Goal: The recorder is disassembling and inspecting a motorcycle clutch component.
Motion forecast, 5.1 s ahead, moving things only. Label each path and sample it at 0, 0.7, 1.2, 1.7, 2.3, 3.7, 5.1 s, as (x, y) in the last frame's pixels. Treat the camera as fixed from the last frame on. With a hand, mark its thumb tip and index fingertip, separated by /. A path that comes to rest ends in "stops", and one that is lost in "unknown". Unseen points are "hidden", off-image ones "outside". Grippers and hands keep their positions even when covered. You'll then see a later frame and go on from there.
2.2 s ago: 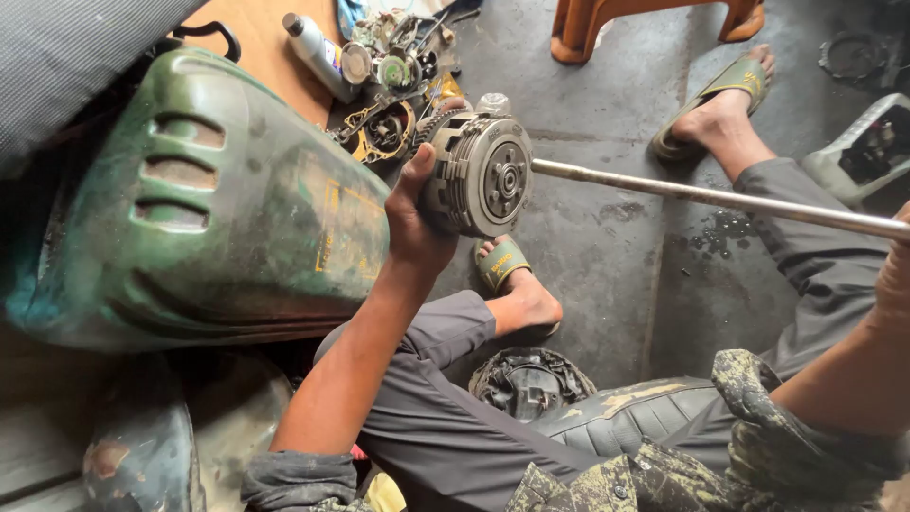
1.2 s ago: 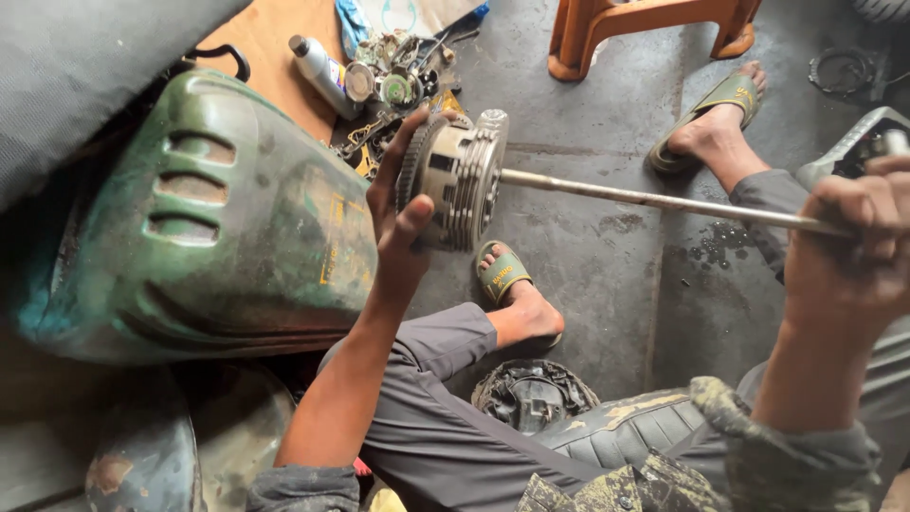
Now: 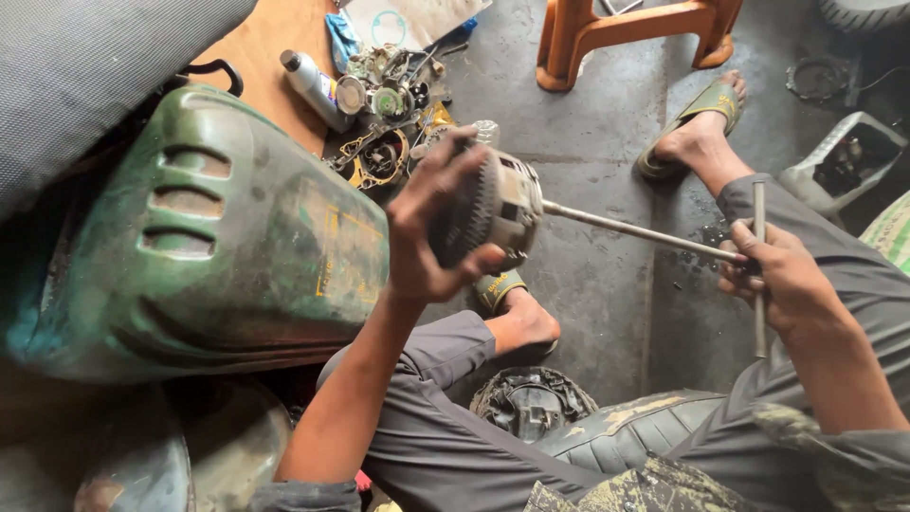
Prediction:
round metal clutch assembly: (491, 209) (474, 208) (473, 202) (477, 202) (443, 190) (490, 223) (455, 214)
long T-handle socket wrench: (654, 236) (680, 220) hidden hidden (648, 275) (668, 281) hidden
left hand: (497, 245)/(472, 150) (468, 197)/(463, 147) (448, 183)/(455, 140) (437, 180)/(457, 156) (382, 190)/(408, 130) (478, 235)/(468, 158) (393, 194)/(424, 161)
right hand: (737, 227)/(737, 243) (833, 203)/(838, 204) unknown

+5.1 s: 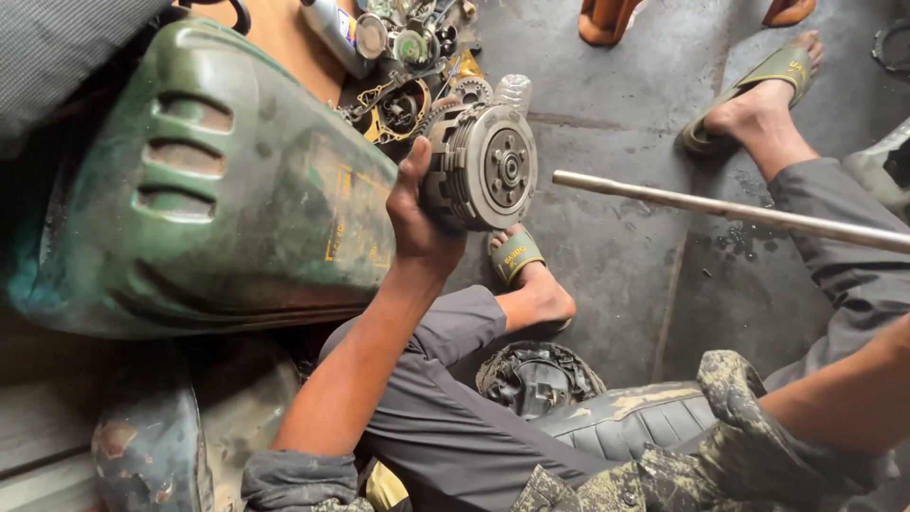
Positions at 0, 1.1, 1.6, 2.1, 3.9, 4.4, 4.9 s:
round metal clutch assembly: (481, 166) (474, 163) (457, 155) (522, 172) (475, 135) (475, 138) (465, 141)
long T-handle socket wrench: hidden hidden (702, 225) (692, 249) hidden hidden (713, 179)
left hand: (415, 141)/(451, 105) (417, 142)/(444, 97) (419, 149)/(431, 72) (517, 192)/(499, 96) (418, 113)/(445, 89) (440, 121)/(449, 73) (442, 142)/(433, 73)

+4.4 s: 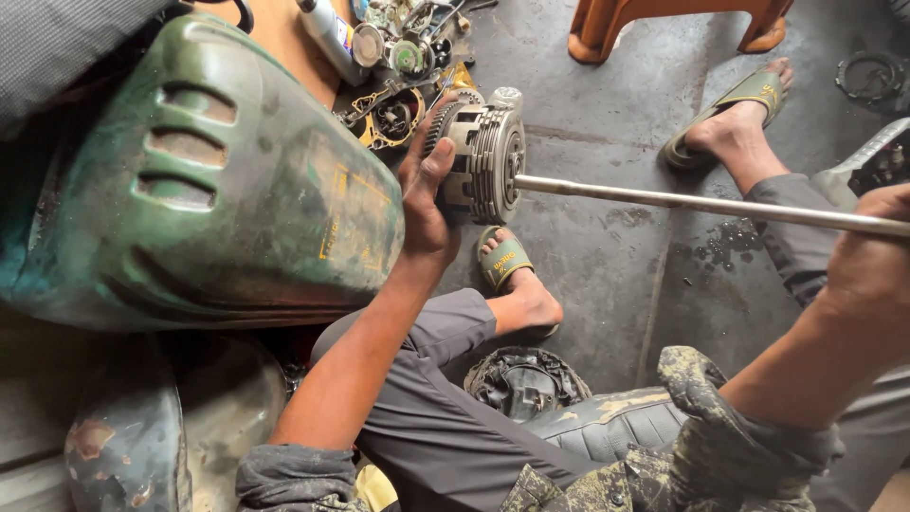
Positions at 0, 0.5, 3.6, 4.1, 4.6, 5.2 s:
round metal clutch assembly: (476, 159) (468, 162) (491, 189) (513, 203) (474, 184) (500, 196)
long T-handle socket wrench: hidden (702, 204) (687, 226) (671, 226) (659, 226) (665, 257)
left hand: (443, 143)/(452, 95) (446, 164)/(438, 96) (473, 191)/(470, 115) (491, 179)/(504, 150) (427, 171)/(441, 119) (469, 221)/(475, 121)

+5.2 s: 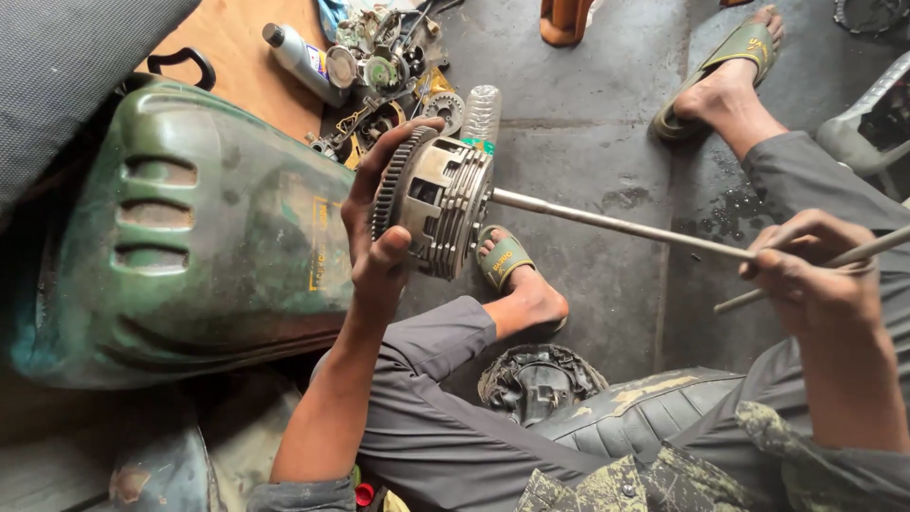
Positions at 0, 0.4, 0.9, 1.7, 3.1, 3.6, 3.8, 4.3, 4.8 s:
round metal clutch assembly: (437, 203) (450, 204) (463, 206) (497, 230) (474, 198) (471, 198) (477, 200) (465, 199) (467, 198)
long T-handle socket wrench: (647, 232) (644, 236) (641, 252) (652, 255) (712, 180) (717, 178) (732, 167) (734, 170) (717, 177)
left hand: (398, 236)/(409, 131) (424, 239)/(426, 132) (443, 247)/(442, 141) (487, 286)/(484, 170) (427, 177)/(452, 142) (420, 175)/(444, 142) (429, 180)/(455, 147) (417, 178)/(440, 146) (415, 179)/(440, 145)
right hand: (767, 259)/(769, 261) (765, 255)/(759, 253) (748, 271)/(738, 261) (722, 247)/(734, 233) outside outside outside outside outside/(903, 214)

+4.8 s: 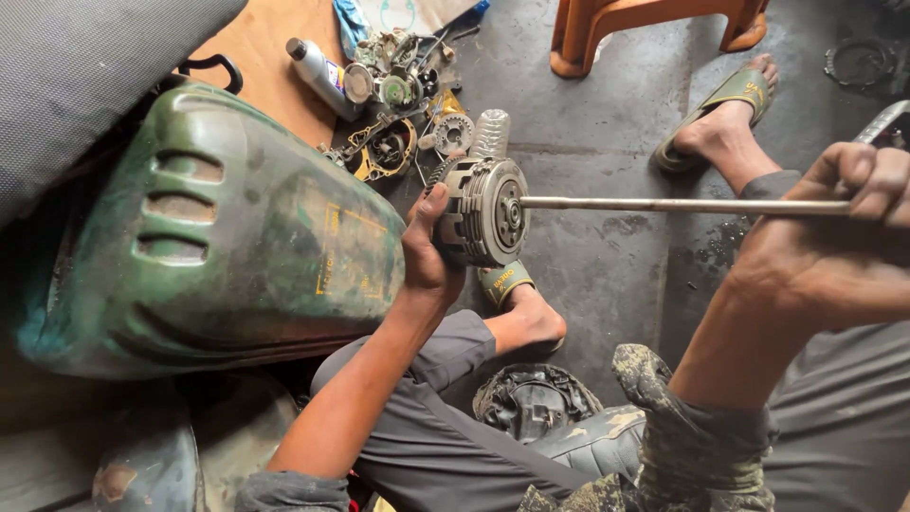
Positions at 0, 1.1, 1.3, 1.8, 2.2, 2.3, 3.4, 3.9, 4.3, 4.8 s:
round metal clutch assembly: (482, 210) (476, 208) (478, 209) (469, 206) (489, 228) (500, 235) (497, 205) stops
long T-handle socket wrench: (718, 206) (729, 212) (709, 215) (678, 222) (653, 244) (648, 251) (724, 188) stops
left hand: (435, 189)/(459, 160) (435, 189)/(454, 150) (438, 192)/(459, 149) (447, 220)/(444, 138) (488, 277)/(476, 171) (502, 290)/(493, 185) (482, 205)/(474, 144) (481, 208)/(475, 146) (474, 202)/(474, 141) (468, 202)/(474, 135)
right hand: outside/(888, 250) outside outside/(904, 275) (876, 222)/(855, 240) (754, 237)/(728, 240) (727, 243)/(722, 256) (890, 168)/(882, 155) outside/(908, 232) outside (904, 151)/(885, 189)

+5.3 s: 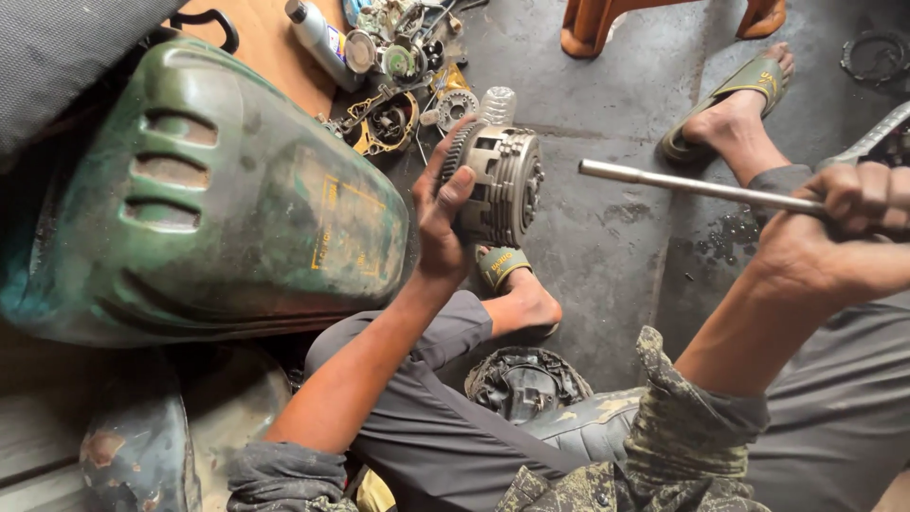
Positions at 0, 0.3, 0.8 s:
long T-handle socket wrench: (746, 196) (736, 206) (729, 179)
left hand: (463, 174)/(473, 117) (463, 171)/(474, 120) (455, 168)/(476, 137)
right hand: outside/(888, 233) outside/(888, 231) outside/(896, 182)

